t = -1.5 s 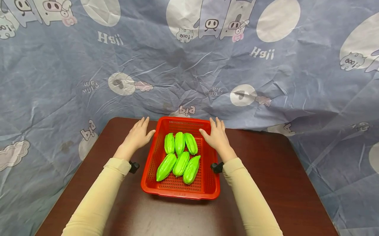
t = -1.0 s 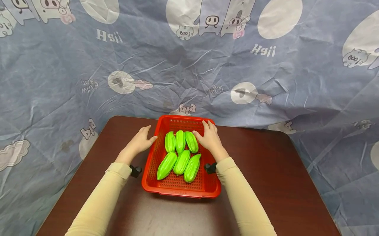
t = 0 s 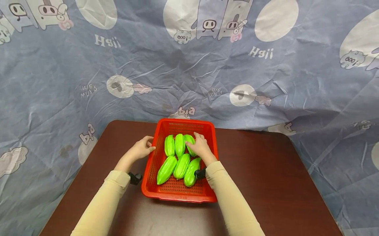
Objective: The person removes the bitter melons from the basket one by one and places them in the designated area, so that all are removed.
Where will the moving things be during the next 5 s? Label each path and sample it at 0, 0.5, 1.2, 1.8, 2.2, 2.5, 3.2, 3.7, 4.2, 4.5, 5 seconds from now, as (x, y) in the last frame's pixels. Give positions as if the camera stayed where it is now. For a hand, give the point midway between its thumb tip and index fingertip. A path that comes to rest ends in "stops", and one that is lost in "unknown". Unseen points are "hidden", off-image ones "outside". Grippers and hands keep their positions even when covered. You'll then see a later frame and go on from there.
green bitter melon: (190, 144) (190, 144) (190, 144) (195, 135) (214, 127) (231, 133) (230, 149) (227, 152) (222, 153) stops
right hand: (194, 137) (195, 143) (196, 145) (200, 137) (219, 129) (236, 135) (236, 151) (233, 154) (231, 153) (232, 148) (227, 132)

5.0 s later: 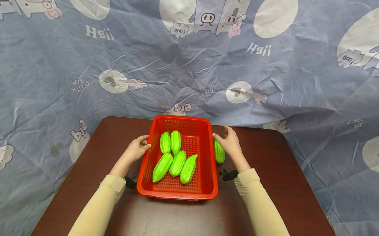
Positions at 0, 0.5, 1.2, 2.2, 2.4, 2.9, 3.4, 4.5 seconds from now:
green bitter melon: (176, 142) (176, 142) (176, 142) (176, 142) (176, 141) (175, 142) (177, 137) (208, 124)
right hand: (224, 130) (210, 126) (187, 130) (179, 141) (180, 142) (179, 142) (182, 137) (215, 125)

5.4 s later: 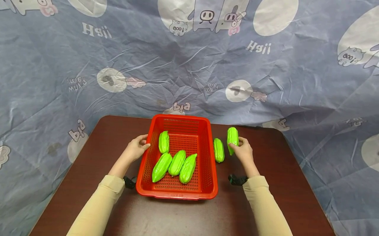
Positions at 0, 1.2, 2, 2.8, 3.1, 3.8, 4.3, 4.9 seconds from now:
green bitter melon: (233, 140) (228, 149) stops
right hand: (239, 140) (236, 150) (239, 141) (218, 128) (208, 131) (196, 144) (196, 150) (196, 154)

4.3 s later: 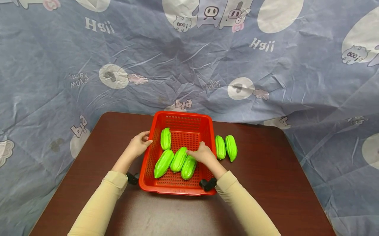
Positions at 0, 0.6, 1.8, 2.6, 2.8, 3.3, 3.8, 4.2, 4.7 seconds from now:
green bitter melon: (189, 166) (189, 166) (190, 166) (194, 150) (198, 145) (220, 138) (238, 141) (245, 145) (246, 148)
right hand: (198, 147) (198, 151) (199, 154) (202, 140) (206, 135) (227, 130) (244, 134) (251, 139) (252, 143)

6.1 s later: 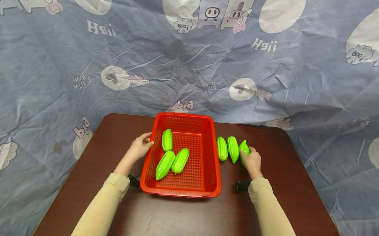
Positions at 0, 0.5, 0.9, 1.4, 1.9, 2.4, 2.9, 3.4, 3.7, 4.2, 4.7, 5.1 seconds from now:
green bitter melon: (181, 161) (181, 161) (181, 161) (181, 161) (181, 161) (181, 161) (181, 161) (181, 161) (181, 161) (180, 161) (181, 159) (183, 152)
right hand: (251, 149) (251, 149) (252, 140) (238, 128) (215, 125) (195, 133) (190, 139) (190, 145) (191, 146) (190, 150) (187, 150) (188, 143)

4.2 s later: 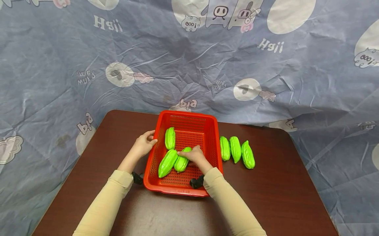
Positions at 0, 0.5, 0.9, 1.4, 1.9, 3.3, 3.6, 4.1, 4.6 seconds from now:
green bitter melon: (183, 160) (184, 158) (186, 151) (193, 140) (208, 133) (244, 150) (242, 156) (237, 168) (233, 175)
right hand: (193, 149) (190, 149) (192, 142) (198, 133) (213, 125) (249, 142) (248, 149) (242, 160) (236, 167)

